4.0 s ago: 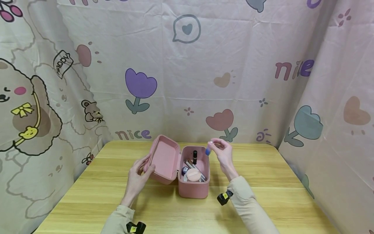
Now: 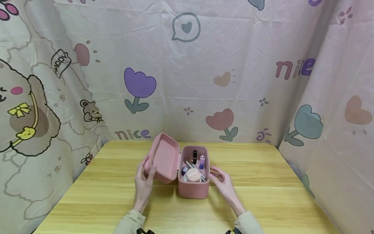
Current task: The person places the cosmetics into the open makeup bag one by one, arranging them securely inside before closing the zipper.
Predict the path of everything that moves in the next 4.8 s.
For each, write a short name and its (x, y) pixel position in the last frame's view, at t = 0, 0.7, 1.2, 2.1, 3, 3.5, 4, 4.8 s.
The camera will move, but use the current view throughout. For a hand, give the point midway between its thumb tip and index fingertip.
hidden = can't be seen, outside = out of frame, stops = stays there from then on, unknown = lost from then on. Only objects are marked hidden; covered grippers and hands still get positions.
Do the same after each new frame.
pink zippered makeup bag: (186, 172) (187, 171) (188, 170) (193, 167) stops
left hand: (146, 162) (146, 160) (156, 157) (171, 163) (174, 165) (175, 166) (174, 167) (174, 172)
right hand: (207, 173) (206, 172) (206, 172) (209, 167) (208, 167) (205, 165) (203, 167) (201, 169)

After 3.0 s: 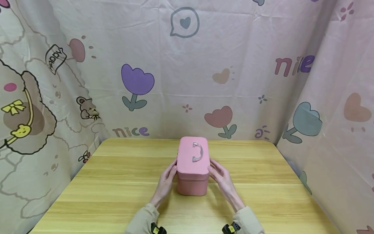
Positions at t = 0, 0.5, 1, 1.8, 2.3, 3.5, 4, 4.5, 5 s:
left hand: (173, 163) (174, 164) (172, 165) (172, 170) (171, 173) (175, 188) (182, 191) (190, 192) (193, 192)

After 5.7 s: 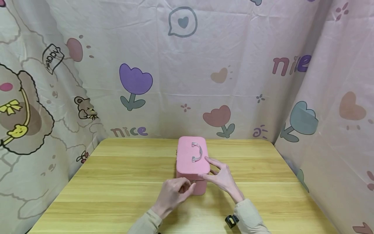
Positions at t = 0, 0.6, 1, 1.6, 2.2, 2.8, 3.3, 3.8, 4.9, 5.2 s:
left hand: (189, 189) (182, 165) (180, 160) stops
right hand: (199, 167) (199, 167) (199, 167) (200, 167) (197, 192) (194, 191) (193, 192) (192, 190) (209, 182) (206, 183)

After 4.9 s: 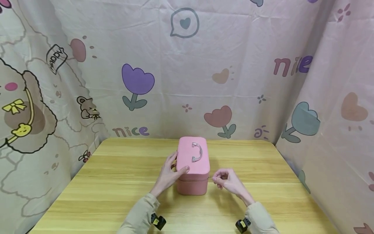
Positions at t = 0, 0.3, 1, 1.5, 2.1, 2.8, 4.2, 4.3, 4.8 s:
left hand: (179, 160) (179, 159) (171, 157) (173, 161) (169, 159) (170, 158) (170, 155) (170, 155) (174, 160)
right hand: (210, 182) (207, 183) (196, 185) (194, 185) (190, 185) (187, 184) (206, 179) stops

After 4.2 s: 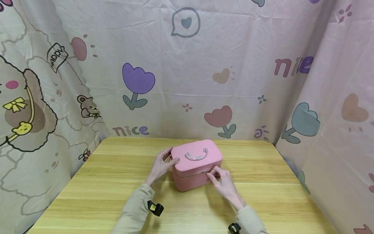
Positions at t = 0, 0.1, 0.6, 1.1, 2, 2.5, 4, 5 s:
right hand: (206, 179) (206, 179) (204, 180) (201, 180) (204, 182) (218, 180) (208, 186) (199, 188)

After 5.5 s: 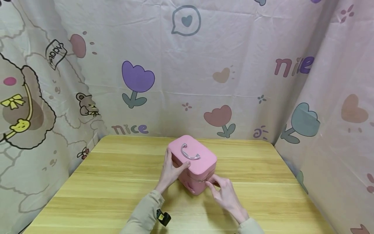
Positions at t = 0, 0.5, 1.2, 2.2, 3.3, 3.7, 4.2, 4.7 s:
right hand: (204, 185) (212, 180) (213, 178) (203, 182) (206, 183) (207, 182) (206, 183) (203, 184)

